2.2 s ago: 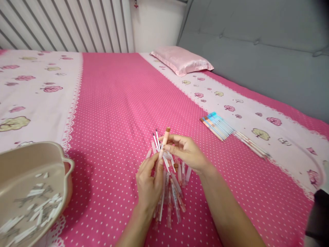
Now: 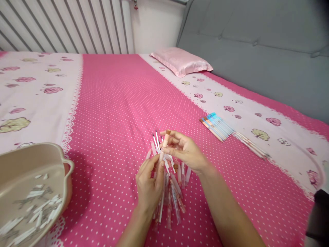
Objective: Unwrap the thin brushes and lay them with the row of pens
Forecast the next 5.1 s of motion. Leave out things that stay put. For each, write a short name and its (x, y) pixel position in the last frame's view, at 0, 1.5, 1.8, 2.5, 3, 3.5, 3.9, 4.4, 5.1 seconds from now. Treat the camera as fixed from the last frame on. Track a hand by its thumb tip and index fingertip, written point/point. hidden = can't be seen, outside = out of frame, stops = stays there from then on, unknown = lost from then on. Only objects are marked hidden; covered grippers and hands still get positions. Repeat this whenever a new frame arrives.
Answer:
peach and pink pen with brown end: (164, 145) (163, 149) (166, 148) (166, 150) (158, 149) (159, 149) (161, 149) (169, 153) (170, 154)
small brown pen cap: (175, 167) (175, 167) (175, 167) (175, 167) (175, 167) (179, 157) (183, 147) (190, 130) (183, 136)
left hand: (163, 164)/(163, 155) (164, 163)/(162, 158) (168, 165)/(170, 161) (170, 168)/(169, 170) (165, 163)/(163, 163) (164, 161)/(162, 159) (166, 162)/(164, 160) (167, 164)/(165, 161) (168, 165)/(166, 162)
right hand: (163, 149)/(161, 135) (161, 153)/(160, 141) (165, 150)/(156, 139) (164, 154)/(157, 144) (164, 153)/(159, 141) (175, 164)/(176, 162) (177, 159)/(174, 160) (192, 133)/(189, 124) (185, 139)/(181, 130)

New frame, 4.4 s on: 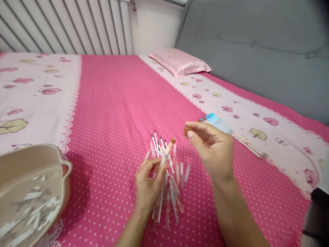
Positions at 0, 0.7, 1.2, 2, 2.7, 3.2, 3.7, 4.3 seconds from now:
peach and pink pen with brown end: (167, 153) (169, 155) (167, 155) (152, 150) (149, 149) (196, 123) (210, 130) (209, 130)
small brown pen cap: (187, 130) (180, 136) (175, 139) (148, 130) (142, 131) (195, 102) (200, 119) (200, 119)
left hand: (166, 165)/(164, 161) (166, 165)/(165, 162) (166, 165)/(165, 162) (160, 162)/(154, 157) (158, 162)/(153, 157) (157, 161)/(154, 156) stops
right hand: (189, 134)/(186, 124) (183, 140)/(179, 130) (177, 142)/(175, 135) (165, 158)/(161, 158) (159, 168)/(155, 166) (195, 140)/(195, 137) (219, 141)/(219, 138) (219, 140)/(218, 137)

